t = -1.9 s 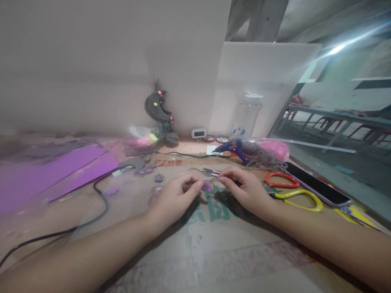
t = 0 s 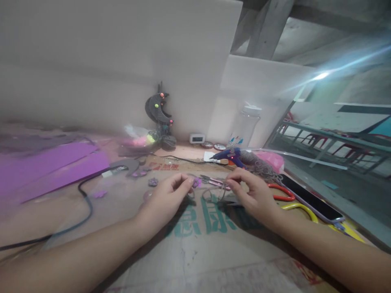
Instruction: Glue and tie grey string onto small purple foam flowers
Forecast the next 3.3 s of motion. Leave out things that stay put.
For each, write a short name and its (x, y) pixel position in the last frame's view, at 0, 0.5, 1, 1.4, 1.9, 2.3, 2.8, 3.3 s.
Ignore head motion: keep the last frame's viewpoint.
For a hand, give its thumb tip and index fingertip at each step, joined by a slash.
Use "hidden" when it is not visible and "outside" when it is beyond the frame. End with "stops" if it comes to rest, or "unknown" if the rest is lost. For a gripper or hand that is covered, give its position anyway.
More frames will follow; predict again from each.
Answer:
small purple foam flower: (197, 182) (197, 183) (198, 183) (199, 184) (199, 184) (200, 185) (206, 194) (206, 191)
piece of grey string: (211, 194) (207, 193) (206, 191) (207, 192) (206, 192) (206, 192) (202, 187) (197, 180)
blue hot glue gun: (230, 155) (230, 155) (231, 155) (232, 152) (242, 155) (235, 166) (225, 175) (232, 173)
left hand: (194, 178)/(190, 190) (193, 178)/(191, 190) (193, 179)/(192, 190) (194, 179)/(193, 190) (194, 179)/(193, 190) (195, 181)/(195, 191) (202, 188)/(203, 198) (204, 191)/(204, 198)
right hand: (229, 179)/(227, 184) (243, 161)/(249, 160) (234, 164)/(234, 157) (228, 157)/(230, 158) (227, 165)/(228, 168) (220, 173)/(221, 177) (207, 190)/(209, 189) (216, 183)/(214, 183)

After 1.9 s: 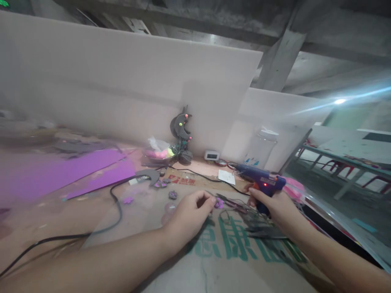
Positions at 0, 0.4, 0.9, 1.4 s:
small purple foam flower: (219, 203) (220, 204) (226, 214) (226, 211)
piece of grey string: (226, 212) (226, 213) (223, 207) (218, 199)
blue hot glue gun: (263, 179) (257, 190) (250, 199) (257, 199)
left hand: (214, 198)/(212, 209) (216, 199)/(215, 210) (223, 208)/(223, 219) (224, 212)/(223, 219)
right hand: (247, 187)/(246, 190) (240, 194)/(240, 199) (228, 210)/(228, 210) (237, 204)/(233, 204)

